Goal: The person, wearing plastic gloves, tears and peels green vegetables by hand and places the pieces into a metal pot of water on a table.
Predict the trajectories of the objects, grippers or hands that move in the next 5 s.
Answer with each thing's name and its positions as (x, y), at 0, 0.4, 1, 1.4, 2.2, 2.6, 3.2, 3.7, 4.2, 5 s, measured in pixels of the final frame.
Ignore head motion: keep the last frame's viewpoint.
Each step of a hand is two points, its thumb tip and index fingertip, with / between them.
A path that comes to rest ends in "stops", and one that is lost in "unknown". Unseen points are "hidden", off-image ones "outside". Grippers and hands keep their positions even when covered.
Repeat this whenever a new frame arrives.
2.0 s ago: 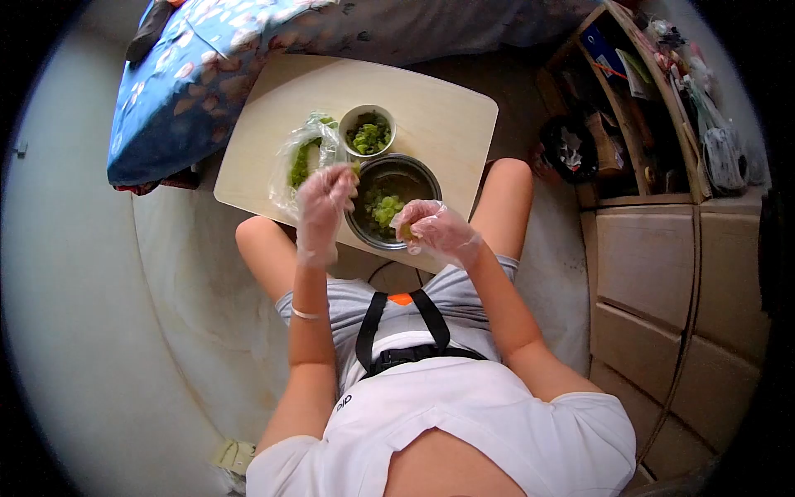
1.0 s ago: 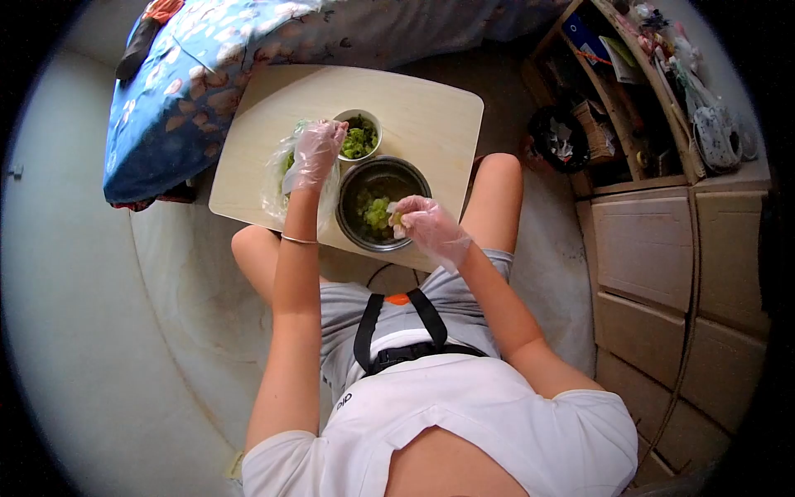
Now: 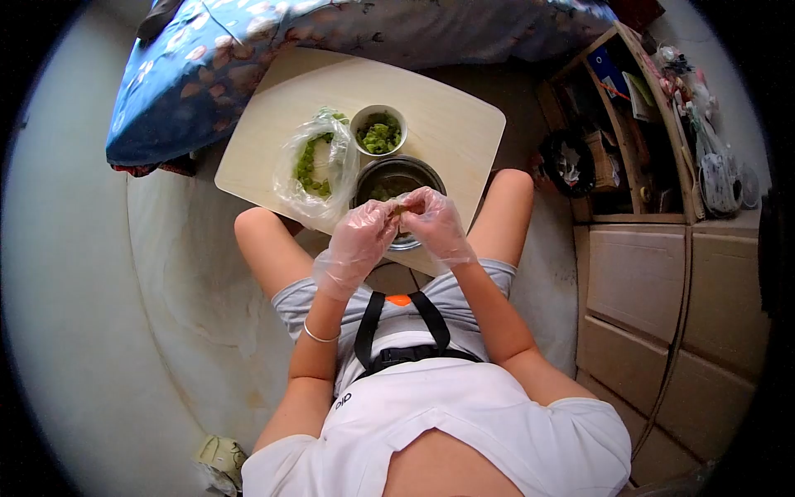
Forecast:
left hand: (395, 222)/(396, 206) (399, 222)/(398, 209) (388, 217)/(397, 212) (387, 217)/(397, 212) (384, 214)/(397, 213) (387, 217)/(398, 216) (391, 220)/(399, 217) (389, 221)/(397, 219) stops
right hand: (403, 212)/(404, 206) (403, 214)/(400, 209) (409, 217)/(401, 209) (410, 214)/(402, 209) (408, 220)/(402, 211) (402, 224)/(393, 213) (409, 216)/(398, 209) (406, 216)/(397, 211) (395, 221)/(387, 208) (411, 215)/(403, 212)

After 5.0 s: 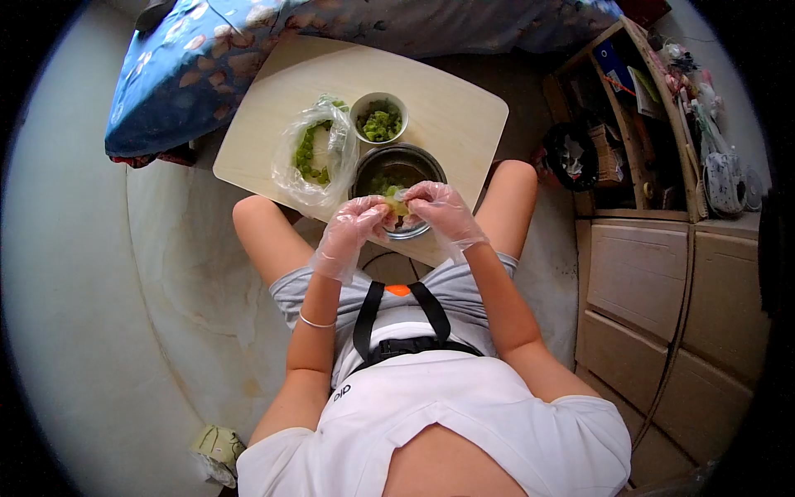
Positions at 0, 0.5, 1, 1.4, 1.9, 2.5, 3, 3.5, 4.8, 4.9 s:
green grape: hidden hidden hidden hidden hidden (312, 148) (360, 185) (379, 190) (398, 206) (397, 206)
left hand: (385, 206)/(392, 206) (371, 202)/(372, 194) (360, 218)/(363, 210) (306, 180)/(308, 175) (326, 153)/(327, 151) (322, 152)/(312, 147) (360, 184)/(372, 180) (371, 192)/(383, 189) (399, 212)/(397, 198) (397, 211)/(394, 200)
right hand: (411, 203)/(403, 200) (422, 189)/(418, 186) (384, 115)/(378, 111) (398, 128)/(394, 124) (393, 120)/(385, 119) (393, 130)/(388, 129) (358, 196)/(350, 182) (387, 198)/(377, 185) (400, 208)/(394, 190) (399, 212)/(393, 197)

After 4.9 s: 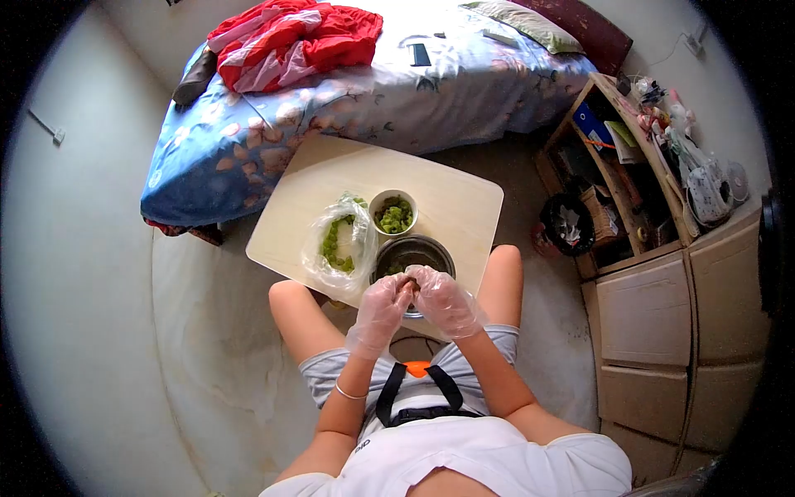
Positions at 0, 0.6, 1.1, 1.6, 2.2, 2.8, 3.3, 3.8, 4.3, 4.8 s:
left hand: (411, 288)/(409, 279) (404, 286)/(408, 284) (401, 282)/(407, 288) (401, 280)/(406, 283) (399, 274)/(405, 276) (402, 275)/(407, 277) (396, 273)/(402, 275) (404, 277)/(411, 274) (402, 276)/(405, 271) (411, 278)/(415, 275)
right hand: (413, 289)/(407, 276) (412, 286)/(412, 273) (406, 286)/(403, 276) (407, 284)/(404, 272) (415, 276)/(410, 268) (418, 276)/(414, 269) (430, 271)/(421, 262) (418, 279)/(415, 269) stops

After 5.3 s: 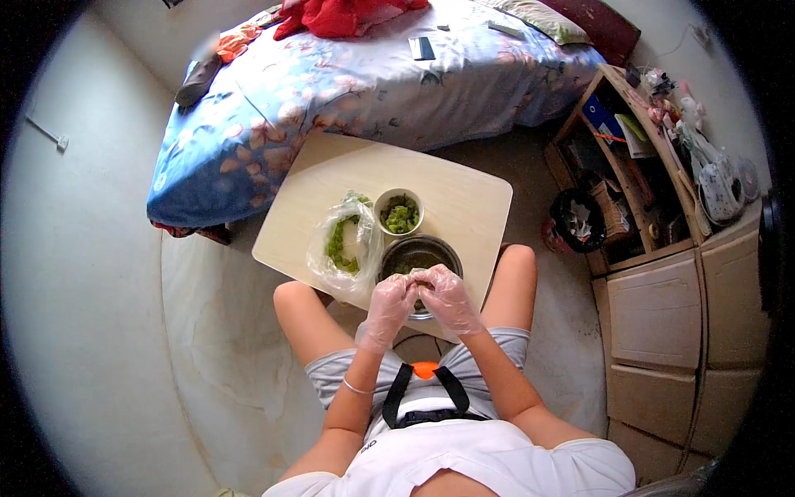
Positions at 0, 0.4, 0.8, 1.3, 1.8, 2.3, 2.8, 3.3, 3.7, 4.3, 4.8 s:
piece of green grape skin: hidden hidden hidden hidden hidden (401, 262) (393, 199) (393, 198) (398, 206) hidden hidden
left hand: (416, 286)/(416, 281) (412, 286)/(415, 284) (413, 283)/(417, 284) (409, 280)/(414, 279) (403, 274)/(410, 272) (395, 265)/(401, 262) (391, 205)/(388, 206) (390, 204)/(390, 203) (395, 210)/(393, 210) (417, 248)/(415, 246) (423, 292)/(422, 279)

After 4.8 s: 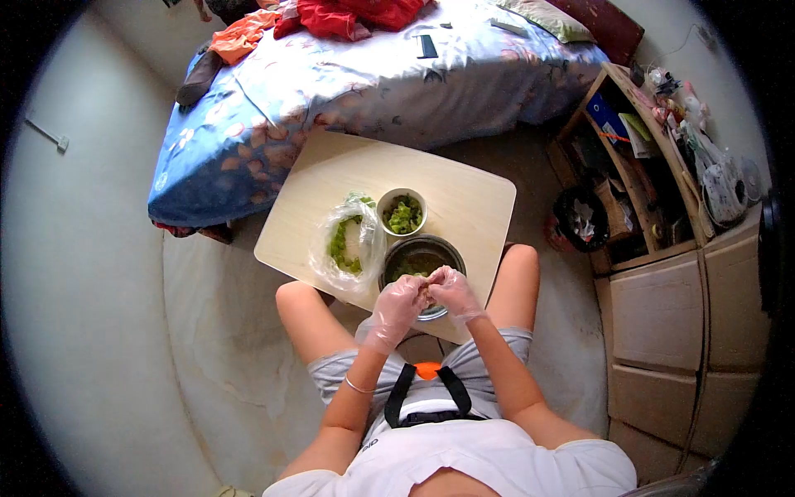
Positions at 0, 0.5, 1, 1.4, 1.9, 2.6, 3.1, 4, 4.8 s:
green grape: (425, 287) (422, 285) (416, 284) (417, 287) (418, 289) (414, 286) (419, 290) (413, 286) (408, 286)
left hand: (426, 294)/(425, 281) (424, 293)/(422, 284) (414, 287)/(412, 283) (412, 287)/(413, 284) (413, 286)/(417, 288) (409, 282)/(414, 286) (413, 289)/(418, 285) (408, 287)/(410, 278) (406, 290)/(408, 282)
right hand: (427, 288)/(428, 284) (427, 288)/(428, 284) (420, 292)/(418, 287) (423, 287)/(416, 276) (424, 291)/(421, 268) (425, 286)/(417, 277) (430, 283)/(421, 281) (425, 286)/(423, 280) (419, 289)/(415, 286)

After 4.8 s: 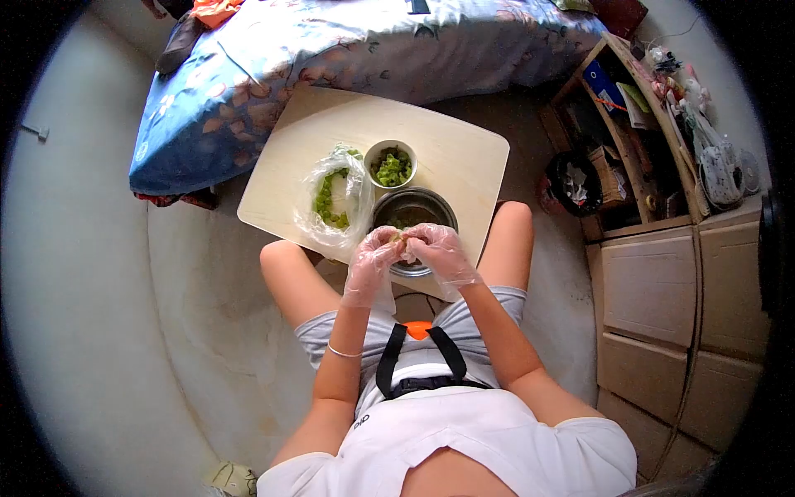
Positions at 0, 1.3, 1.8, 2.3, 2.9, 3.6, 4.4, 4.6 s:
green grape: hidden hidden hidden hidden hidden (353, 211) (406, 239) (406, 242)
left hand: (396, 243)/(398, 234) (393, 241)/(398, 224) (403, 251)/(409, 244) (405, 257)/(408, 247) (339, 209)/(337, 203) (353, 219)/(349, 204) (400, 244)/(404, 236) (401, 245)/(405, 239)
right hand: (410, 242)/(405, 239) (444, 230)/(436, 222) (411, 164)/(405, 151) (400, 162)/(397, 154) (430, 237)/(425, 242) (398, 238)/(391, 231) (408, 246)/(406, 233) (409, 247)/(407, 236)

